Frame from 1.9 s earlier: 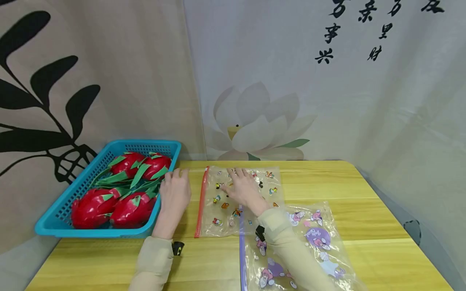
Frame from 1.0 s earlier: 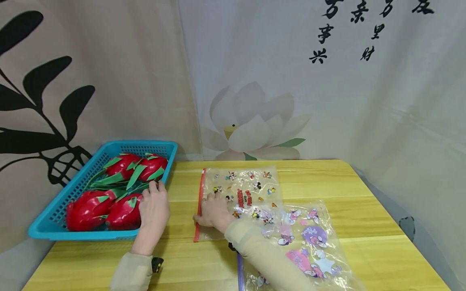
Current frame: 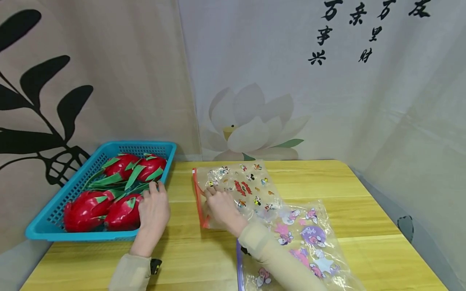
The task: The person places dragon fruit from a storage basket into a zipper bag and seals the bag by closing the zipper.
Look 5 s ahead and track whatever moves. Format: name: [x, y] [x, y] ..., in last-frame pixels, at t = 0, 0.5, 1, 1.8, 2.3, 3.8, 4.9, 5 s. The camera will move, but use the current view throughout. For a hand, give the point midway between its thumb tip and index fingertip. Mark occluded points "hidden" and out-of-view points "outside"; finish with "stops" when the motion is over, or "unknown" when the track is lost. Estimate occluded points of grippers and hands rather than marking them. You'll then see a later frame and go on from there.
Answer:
clear bag with red zipper: [237, 196] [237, 189] [229, 186] [232, 184] [224, 186] [225, 183] [225, 188] [226, 188]
left hand: [158, 188] [163, 189] [186, 187] [202, 200] [207, 199] stops
right hand: [202, 197] [216, 185] [221, 182] [250, 162] [238, 177] [236, 164] [233, 187] [230, 186]

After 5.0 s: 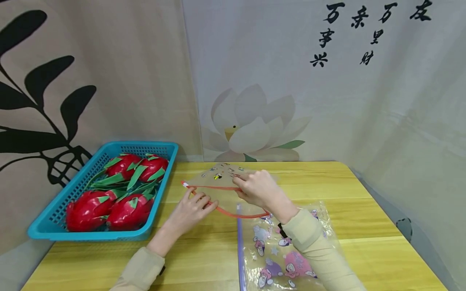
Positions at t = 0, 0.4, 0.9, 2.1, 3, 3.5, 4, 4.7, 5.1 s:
clear bag with red zipper: [228, 188] [227, 188] [227, 184] [223, 185] stops
left hand: [208, 202] [208, 203] [211, 204] [202, 207] [198, 211] [162, 182] [153, 166] [156, 173] [156, 171]
right hand: [233, 187] [234, 176] [238, 163] [233, 161] stops

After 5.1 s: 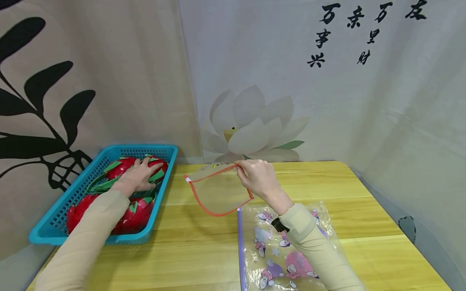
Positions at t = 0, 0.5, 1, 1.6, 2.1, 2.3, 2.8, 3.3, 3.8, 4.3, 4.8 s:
red dragon fruit with green leaves: [153, 171] [150, 158] [152, 152] [172, 169] [199, 191] [207, 194] [213, 194] [218, 197] stops
left hand: [155, 174] [149, 164] [151, 163] [171, 184] [196, 208] [200, 214] [208, 212] [213, 211] [217, 211] [216, 214] [220, 206]
right hand: [232, 165] [234, 165] [234, 164] [232, 163] [232, 162] [231, 162] [227, 165] [226, 165] [224, 165] stops

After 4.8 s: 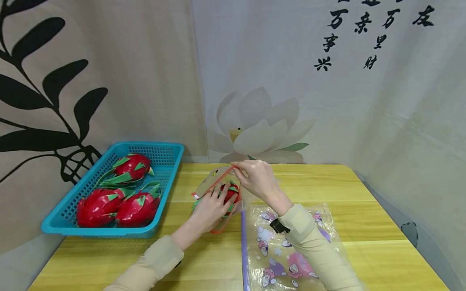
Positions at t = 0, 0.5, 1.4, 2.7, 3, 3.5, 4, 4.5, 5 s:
clear bag with red zipper: [221, 192] [230, 193] [235, 194] [237, 186] [237, 187] [236, 186] [236, 184] [239, 180] [238, 180]
red dragon fruit with green leaves: [225, 198] [234, 198] [235, 196] [237, 186] [237, 187] [236, 183] [239, 179] [240, 175] [239, 175]
left hand: [225, 204] [232, 205] [237, 200] [239, 197] [236, 197] [234, 196] [233, 191] stops
right hand: [228, 167] [230, 166] [231, 167] [241, 158] [240, 159] [238, 157] [237, 155] [239, 149] [239, 149]

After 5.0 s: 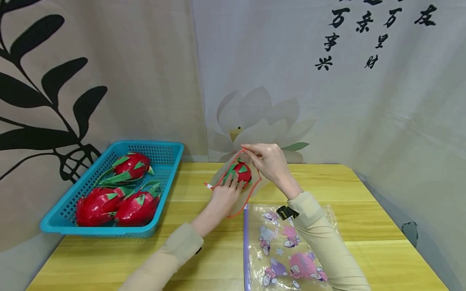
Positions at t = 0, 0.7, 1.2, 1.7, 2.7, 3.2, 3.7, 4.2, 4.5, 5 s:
red dragon fruit with green leaves: [137, 208] [137, 208] [137, 208] [139, 208] [141, 206] [142, 203] [143, 192] [147, 184] [150, 184] [171, 188]
left hand: [236, 189] [207, 189] [152, 198] [145, 205] [146, 208] [145, 205] [143, 194] [147, 189] [151, 190] [170, 198]

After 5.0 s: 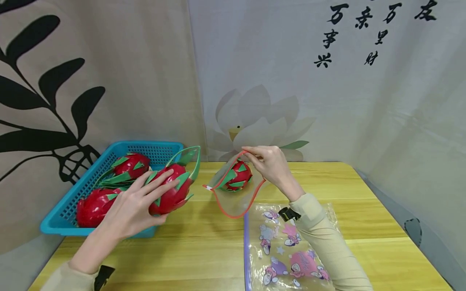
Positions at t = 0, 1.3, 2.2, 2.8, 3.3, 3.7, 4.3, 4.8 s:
red dragon fruit with green leaves: [168, 189] [200, 209] [206, 216] [222, 215] [221, 214] [220, 215] [227, 208] [231, 198]
left hand: [169, 198] [201, 221] [206, 228] [226, 225] [223, 223] [220, 224] [227, 219] [233, 206]
right hand: [239, 152] [248, 155] [246, 156] [243, 157] [251, 158] [257, 156] [246, 161] [245, 162]

